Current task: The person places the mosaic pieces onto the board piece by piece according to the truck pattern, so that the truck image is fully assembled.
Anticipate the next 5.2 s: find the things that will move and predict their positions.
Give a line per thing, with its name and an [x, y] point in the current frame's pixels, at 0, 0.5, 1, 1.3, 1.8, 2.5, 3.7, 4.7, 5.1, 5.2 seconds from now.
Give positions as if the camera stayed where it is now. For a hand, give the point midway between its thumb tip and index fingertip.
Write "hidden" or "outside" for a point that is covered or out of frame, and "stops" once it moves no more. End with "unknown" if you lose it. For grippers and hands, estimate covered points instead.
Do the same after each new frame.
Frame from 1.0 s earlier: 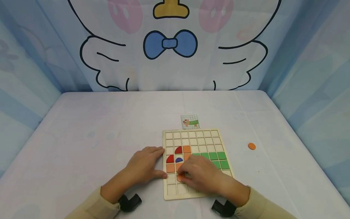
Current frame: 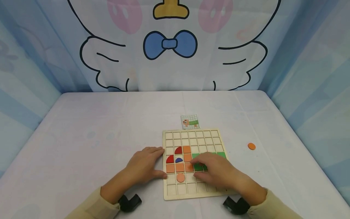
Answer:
orange round mosaic piece: [252, 146] [252, 146] [252, 146] [252, 146] [251, 146] [252, 148] [229, 161] [219, 175] stops
right hand: [193, 168] [216, 154] [238, 148] [247, 146] [250, 147] [250, 148] [226, 160] [215, 174] stops

